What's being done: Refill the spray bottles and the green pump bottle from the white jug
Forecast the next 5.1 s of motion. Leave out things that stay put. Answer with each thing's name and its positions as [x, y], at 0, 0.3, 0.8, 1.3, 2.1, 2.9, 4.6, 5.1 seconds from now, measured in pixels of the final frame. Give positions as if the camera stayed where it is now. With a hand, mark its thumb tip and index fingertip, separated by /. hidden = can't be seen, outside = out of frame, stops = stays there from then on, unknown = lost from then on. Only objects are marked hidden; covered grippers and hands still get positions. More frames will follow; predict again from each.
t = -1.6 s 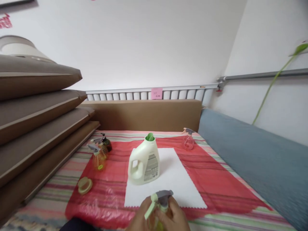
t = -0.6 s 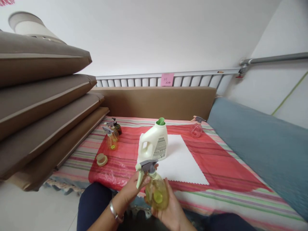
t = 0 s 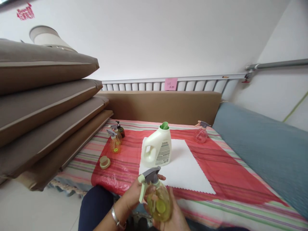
yellow-green translucent spray bottle body: [159, 202] [161, 203] [161, 194] [161, 194] [161, 194] [163, 193] hidden [213, 181]
gray and pale green trigger spray head: [151, 175] [152, 177] [151, 169] [152, 168] [153, 164] [134, 158] [142, 139] [148, 137]
white jug with green spout: [158, 147] [158, 147] [158, 147] [158, 147] [158, 147] [158, 147] [161, 146] [165, 148]
left hand: [156, 187]/[161, 176] [161, 187]/[165, 178] [158, 176]/[159, 170] [159, 177]/[157, 163] [159, 178]/[158, 167] [141, 161]/[141, 162] [144, 136]/[150, 136] unknown
right hand: [166, 186]/[153, 192] [168, 185]/[155, 190] [169, 184]/[160, 184] [169, 184]/[159, 181] [169, 185]/[160, 183] [172, 185]/[161, 183] unknown

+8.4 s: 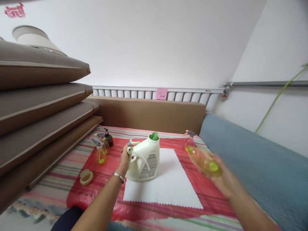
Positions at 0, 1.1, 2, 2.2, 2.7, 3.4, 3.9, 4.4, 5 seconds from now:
yellow-green translucent spray bottle body: [203, 161] [159, 194] [150, 191] [150, 190] [149, 189] [137, 205] [135, 208] [132, 202] [134, 212]
gray and pale green trigger spray head: [130, 147] [110, 149] [130, 162] [130, 162] [128, 161] [123, 161] [121, 159] [114, 159] [118, 162]
left hand: [129, 144]/[136, 146] [111, 149]/[118, 147] [134, 164]/[138, 165] [135, 165]/[139, 166] [132, 165]/[136, 167] [126, 163]/[132, 173] [124, 163]/[128, 175] [118, 163]/[123, 174] [122, 166]/[126, 179]
right hand: [212, 154]/[202, 150] [170, 187]/[165, 183] [162, 183]/[155, 180] [163, 184]/[156, 180] [157, 199]/[160, 178] [147, 201]/[130, 216] [148, 198]/[129, 208] [144, 201]/[127, 222] [149, 195]/[122, 209]

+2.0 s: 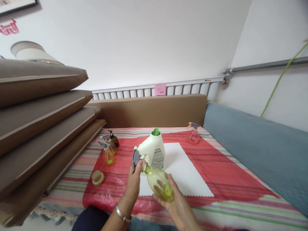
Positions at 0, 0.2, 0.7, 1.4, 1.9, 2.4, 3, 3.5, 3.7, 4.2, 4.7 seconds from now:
yellow-green translucent spray bottle body: [159, 184] [159, 183] [158, 182] [148, 198] [147, 201] [143, 195] [146, 204] [145, 203] [144, 201] [142, 204] [132, 206]
gray and pale green trigger spray head: [137, 158] [137, 159] [135, 158] [130, 158] [128, 156] [122, 158] [125, 159] [127, 159] [124, 160] [121, 164] [123, 176]
left hand: [141, 160]/[145, 160] [142, 161]/[146, 162] [139, 161]/[144, 163] [134, 160]/[140, 169] [131, 160]/[137, 171] [126, 160]/[132, 170] [129, 163]/[135, 175] [130, 162]/[136, 173] [127, 162]/[133, 174] [127, 165]/[133, 177] [132, 179]/[137, 185]
right hand: [170, 175]/[164, 174] [171, 176]/[164, 174] [167, 190]/[167, 171] [157, 193]/[143, 208] [158, 191]/[141, 201] [155, 194]/[141, 214] [158, 187]/[135, 203] [154, 191]/[135, 218] [156, 191]/[136, 206] [152, 192]/[136, 204] [146, 193]/[139, 195]

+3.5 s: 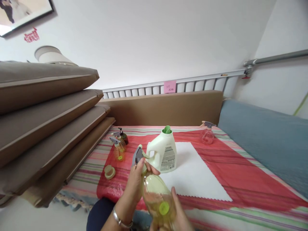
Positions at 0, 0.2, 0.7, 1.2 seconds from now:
yellow-green translucent spray bottle body: [158, 200] [156, 198] [154, 200] [145, 201]
gray and pale green trigger spray head: [139, 155] [136, 156] [134, 160] [135, 172]
left hand: [143, 158]/[149, 170] [140, 159]/[146, 170] [139, 161]/[146, 174] [145, 175]/[149, 181]
right hand: [166, 189]/[148, 213] [169, 189]/[148, 202] [164, 190]/[149, 200] [159, 190]/[151, 192]

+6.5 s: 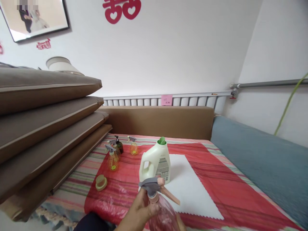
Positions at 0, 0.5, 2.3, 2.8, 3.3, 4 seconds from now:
white jug with green spout: [156, 162] [156, 162] [159, 164] [164, 165] [169, 167] [170, 168]
pink translucent spray bottle body: [163, 216] [164, 222] hidden [223, 196] [218, 175] [213, 152]
gray and peach trigger spray head: [154, 187] [152, 183] [140, 154] [150, 151] [159, 151] [164, 152]
left hand: [159, 203]/[157, 182] [160, 200]/[158, 191] [139, 152]/[141, 148] [148, 149]/[152, 149] [158, 149]/[160, 157] [163, 150]/[166, 153]
right hand: [172, 205]/[163, 201] [171, 209]/[160, 214] unknown

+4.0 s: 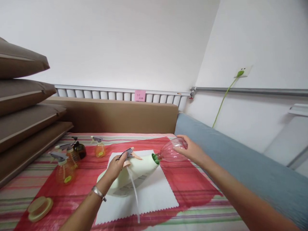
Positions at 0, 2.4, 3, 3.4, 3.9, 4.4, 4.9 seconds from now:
white jug with green spout: [133, 173] [120, 170] stops
pink translucent spray bottle body: [173, 150] [145, 205] [129, 217] [119, 217] [116, 218] outside outside
gray and peach trigger spray head: [128, 155] [93, 161] [69, 172] [93, 181] [90, 176] [93, 177] [87, 178]
left hand: [127, 153]/[131, 155] [88, 160]/[95, 154] [68, 170]/[75, 163] [91, 183]/[104, 178] [83, 178]/[98, 183] [87, 182]/[102, 189] [85, 186]/[97, 190]
right hand: [174, 147]/[176, 137] [153, 198]/[149, 197] [138, 203]/[138, 200] [130, 203]/[130, 197] [126, 216]/[129, 198] [127, 210]/outside [126, 225]/[126, 209]

